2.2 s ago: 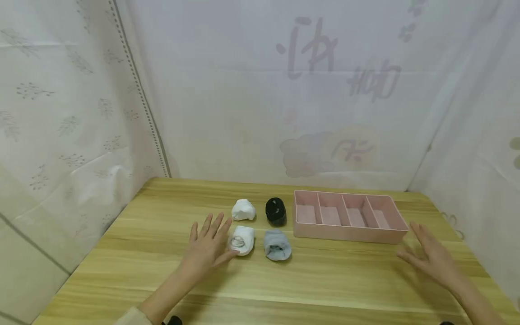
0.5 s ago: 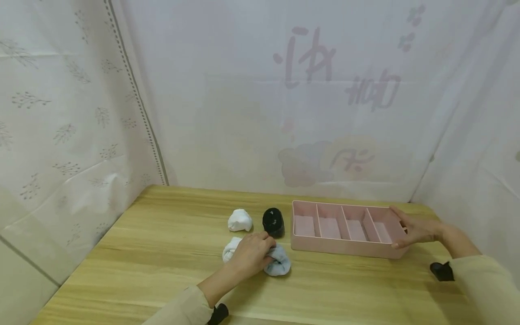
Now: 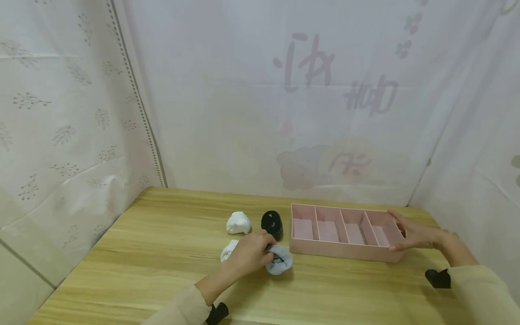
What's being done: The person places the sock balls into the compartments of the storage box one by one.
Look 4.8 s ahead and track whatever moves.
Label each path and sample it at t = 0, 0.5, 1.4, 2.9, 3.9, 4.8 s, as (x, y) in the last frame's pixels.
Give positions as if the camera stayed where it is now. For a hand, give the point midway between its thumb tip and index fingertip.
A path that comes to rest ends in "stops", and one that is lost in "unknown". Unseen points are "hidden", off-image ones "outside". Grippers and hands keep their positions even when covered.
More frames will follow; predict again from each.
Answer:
gray sock ball: (279, 260) (298, 225) (309, 231) (300, 229) stops
white patterned sock ball: (230, 252) (230, 252) (230, 252) (230, 252) (236, 258) (273, 235)
left hand: (266, 251) (285, 219) (298, 228) (254, 233) (233, 259) (269, 235)

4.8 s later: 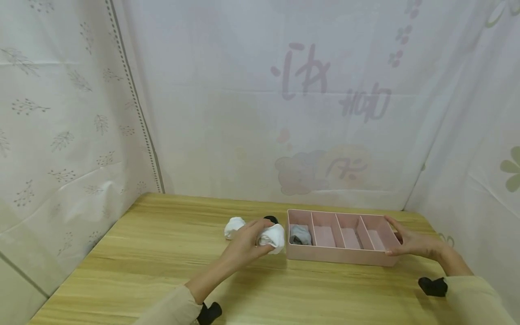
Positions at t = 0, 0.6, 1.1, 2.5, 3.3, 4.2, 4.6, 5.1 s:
white patterned sock ball: (272, 238) (317, 220) (327, 223) (330, 237) (330, 237) (324, 234) stops
left hand: (267, 239) (314, 219) (323, 221) (322, 237) (324, 238) (322, 231) (303, 225) (283, 222)

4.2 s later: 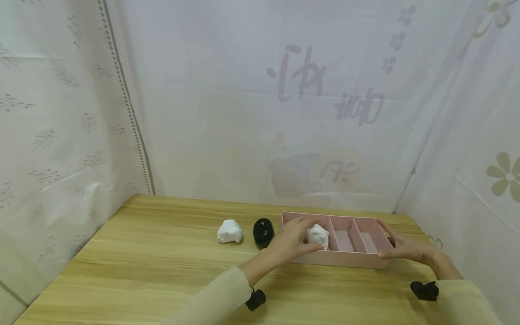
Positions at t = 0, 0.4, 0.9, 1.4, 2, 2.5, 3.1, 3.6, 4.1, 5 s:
black sock ball: (263, 233) (263, 233) (263, 233) (263, 233) (267, 233) (268, 232) (268, 225) (280, 210) (313, 214) (347, 229)
left hand: (316, 234) (297, 229) (278, 225) (266, 226) (264, 230) (264, 232) (263, 224) (276, 208) (310, 211) (346, 229)

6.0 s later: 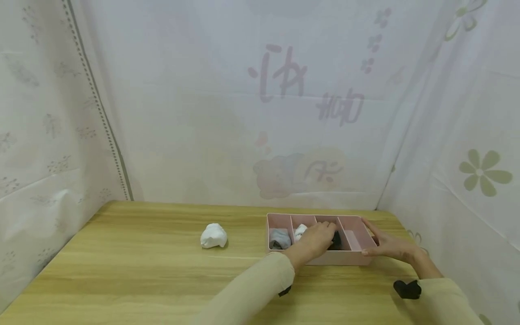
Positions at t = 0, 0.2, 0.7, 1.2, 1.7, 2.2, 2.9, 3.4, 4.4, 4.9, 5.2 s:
left hand: (328, 239) (326, 241) (327, 243) (332, 242) (327, 242) (310, 241) (278, 235) (244, 232) (214, 237) stops

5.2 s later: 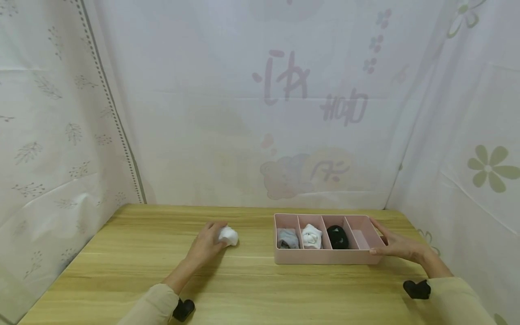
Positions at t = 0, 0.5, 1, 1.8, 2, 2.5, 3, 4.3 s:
plain white sock ball: (228, 237) (234, 232) (267, 214) (335, 212) (346, 214) (359, 220) (367, 229) (367, 240)
left hand: (219, 236) (226, 232) (259, 214) (328, 210) (338, 211) (352, 221) (359, 228) (365, 249)

